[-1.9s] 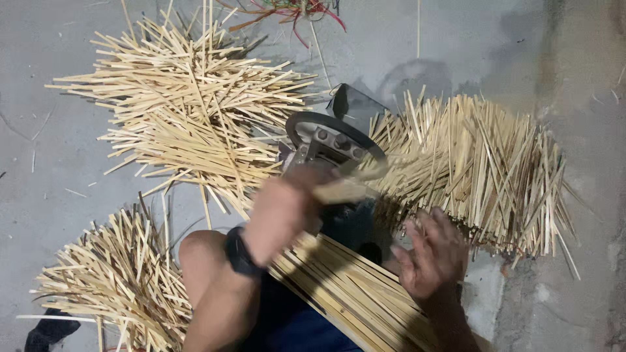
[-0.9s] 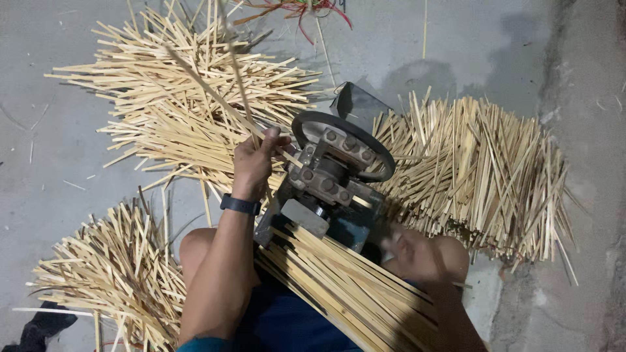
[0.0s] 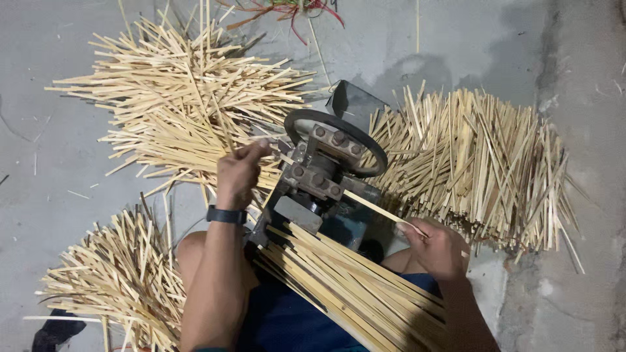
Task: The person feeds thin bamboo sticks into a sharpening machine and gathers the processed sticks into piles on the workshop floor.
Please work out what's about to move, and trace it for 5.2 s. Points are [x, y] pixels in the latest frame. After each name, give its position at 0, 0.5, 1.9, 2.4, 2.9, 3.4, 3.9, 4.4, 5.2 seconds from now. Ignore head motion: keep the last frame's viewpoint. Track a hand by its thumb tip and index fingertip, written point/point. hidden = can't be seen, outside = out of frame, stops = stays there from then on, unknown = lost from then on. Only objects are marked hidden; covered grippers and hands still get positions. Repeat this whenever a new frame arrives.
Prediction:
handful of bamboo sticks: [221, 122] [194, 86] [190, 92] [176, 125] [206, 110] [159, 94] [334, 152] [237, 121] [174, 112]
thin bamboo stick: [372, 206] [245, 136] hidden hidden hidden hidden hidden hidden hidden
thin bamboo stick: hidden hidden hidden [434, 243] [375, 207] hidden hidden hidden hidden
thin bamboo stick: hidden hidden hidden hidden hidden hidden [438, 235] [370, 206] hidden
left hand: [264, 142]/[265, 147] [241, 118]/[241, 104] [244, 123]/[259, 127] [222, 124]/[235, 131] [270, 143]/[273, 148] [245, 124]/[251, 116] [288, 170]/[294, 153] [272, 134]/[274, 141] [206, 119]/[215, 149]
right hand: [405, 227]/[406, 224] [387, 239]/[390, 223] [391, 274]/[388, 272] [438, 247]/[437, 241] [407, 226]/[407, 220] [387, 238]/[393, 218] [423, 237]/[427, 224] [390, 221]/[391, 212] [431, 245]/[431, 242]

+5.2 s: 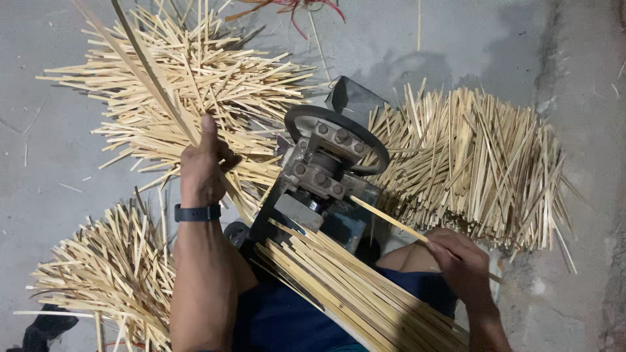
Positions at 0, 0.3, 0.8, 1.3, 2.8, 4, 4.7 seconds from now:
handful of bamboo sticks: [171, 108] [190, 110] [177, 90] [400, 225] [182, 103] [411, 243] [245, 100]
thin bamboo stick: [425, 238] [378, 208] [262, 139] hidden hidden hidden hidden
left hand: [204, 115]/[213, 146] [231, 124]/[245, 137] [236, 113]/[244, 114] [356, 210]/[368, 197] [235, 123]/[242, 133] [346, 220]/[358, 215] [287, 130]/[291, 137]
right hand: [430, 244]/[430, 241] [397, 221]/[397, 211] [390, 234]/[393, 221] [407, 237]/[406, 220] [406, 226]/[403, 221] [426, 238]/[427, 224] [399, 223]/[400, 218]

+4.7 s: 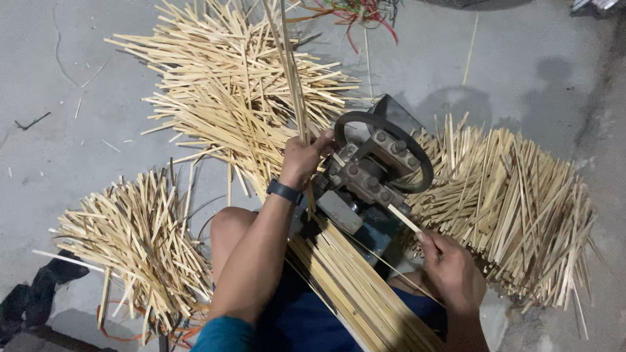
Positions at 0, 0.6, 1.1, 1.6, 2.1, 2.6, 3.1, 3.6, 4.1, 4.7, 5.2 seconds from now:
handful of bamboo sticks: [295, 98] [205, 83] [266, 95] [406, 157] [286, 117] [277, 89] [257, 92] [271, 110] [284, 73] [291, 123] [292, 98]
thin bamboo stick: hidden [458, 273] [395, 217] hidden hidden hidden hidden hidden hidden hidden hidden
thin bamboo stick: hidden hidden hidden hidden [466, 275] [389, 210] hidden hidden hidden hidden hidden
thin bamboo stick: hidden hidden hidden hidden hidden hidden [422, 267] [387, 213] hidden hidden hidden
thin bamboo stick: hidden hidden hidden hidden hidden hidden hidden hidden hidden [476, 275] [393, 219]
left hand: [330, 132]/[329, 140] [251, 104]/[262, 110] [312, 136]/[311, 139] [339, 173]/[359, 159] [306, 138]/[309, 136] [306, 122]/[302, 130] [294, 122]/[293, 133] [304, 132]/[304, 139] [320, 132]/[329, 122] [291, 142]/[306, 125] [318, 131]/[313, 145]
right hand: [422, 239]/[422, 235] [451, 281]/[452, 274] [413, 241]/[422, 230] [418, 255]/[433, 235] [438, 256]/[437, 251] [401, 253]/[399, 256] [436, 274]/[432, 274] [412, 231]/[412, 225] [412, 250]/[419, 233] [441, 256]/[441, 248] [415, 244]/[413, 235]

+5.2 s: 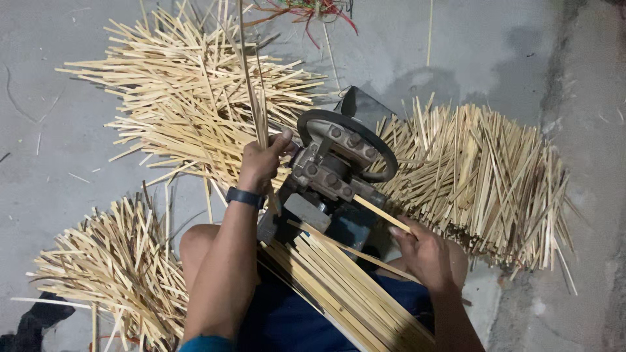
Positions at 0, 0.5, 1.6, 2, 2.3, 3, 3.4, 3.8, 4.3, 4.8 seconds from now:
handful of bamboo sticks: [257, 103] [197, 100] [413, 159] [410, 182] [200, 96] [148, 94] [167, 102] [230, 101] [392, 186] [254, 107]
thin bamboo stick: [377, 261] [412, 262] hidden hidden hidden hidden hidden hidden hidden hidden
thin bamboo stick: hidden hidden hidden [445, 250] [404, 225] hidden hidden hidden hidden hidden
thin bamboo stick: hidden hidden hidden hidden hidden [391, 270] [446, 251] [379, 206] hidden hidden
left hand: [288, 133]/[287, 147] [244, 122]/[253, 135] [319, 176]/[338, 158] [323, 181]/[335, 161] [254, 123]/[255, 135] [215, 112]/[228, 115] [230, 123]/[230, 136] [280, 128]/[283, 138] [330, 198]/[337, 190] [288, 156]/[279, 141]
right hand: [400, 233]/[398, 224] [439, 269]/[437, 271] [400, 244]/[413, 224] [424, 239]/[425, 233] [399, 224]/[399, 217] [405, 277]/[403, 278] [441, 245]/[439, 240] [407, 229]/[409, 226] [398, 248]/[410, 226] [453, 257]/[453, 252]

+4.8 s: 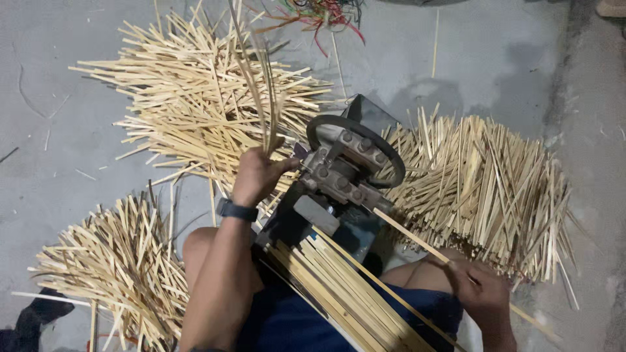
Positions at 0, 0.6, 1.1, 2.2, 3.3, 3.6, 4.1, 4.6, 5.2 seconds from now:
handful of bamboo sticks: [264, 108] [241, 117] [174, 131] [192, 95] [421, 242] [375, 173] [246, 98] [239, 98] [158, 98]
thin bamboo stick: [465, 274] [450, 261] [453, 264] hidden hidden hidden hidden hidden hidden
thin bamboo stick: [386, 287] [386, 287] [386, 287] [441, 260] hidden hidden hidden hidden hidden
thin bamboo stick: hidden hidden hidden hidden hidden [468, 262] [461, 265] [297, 158] hidden
left hand: [296, 158]/[287, 143] [280, 155]/[266, 143] [193, 124]/[187, 118] [242, 120]/[259, 127] [370, 226]/[377, 223] [316, 186]/[334, 160] [286, 130]/[283, 134] [284, 127]/[289, 140] [209, 107]/[223, 112]
right hand: [452, 264]/[452, 260] [430, 248]/[431, 248] [431, 252]/[431, 251] [440, 269]/[441, 267] [404, 256]/[419, 232] [446, 255]/[446, 248] [420, 245]/[421, 241] [385, 268]/[381, 265] [401, 285]/[397, 286]

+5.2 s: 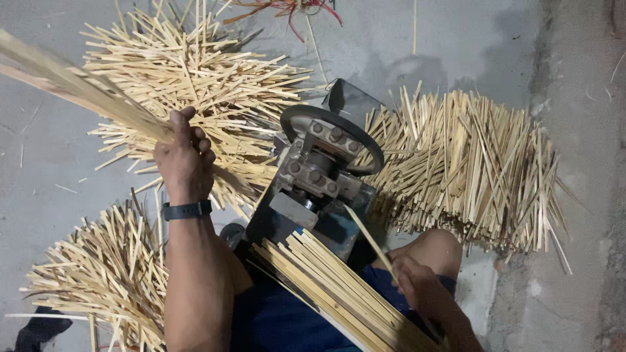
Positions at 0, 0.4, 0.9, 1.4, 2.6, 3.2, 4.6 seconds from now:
handful of bamboo sticks: [122, 108] [159, 98] [199, 95] [415, 257] [173, 91] [185, 97] [139, 87]
thin bamboo stick: [389, 266] [436, 244] [286, 156] hidden hidden hidden hidden
thin bamboo stick: hidden hidden hidden hidden [374, 277] [432, 236] hidden
left hand: [178, 111]/[196, 115] [209, 119]/[229, 139] [257, 130]/[261, 137] [351, 222]/[360, 223] [225, 113]/[242, 121] [246, 124]/[246, 136] [213, 121]/[216, 133]
right hand: [399, 272]/[395, 273] [413, 239]/[413, 234] [393, 229]/[396, 215] [393, 245]/[401, 214] [380, 287]/[378, 279] [398, 227]/[393, 217] [386, 223]/[386, 209]

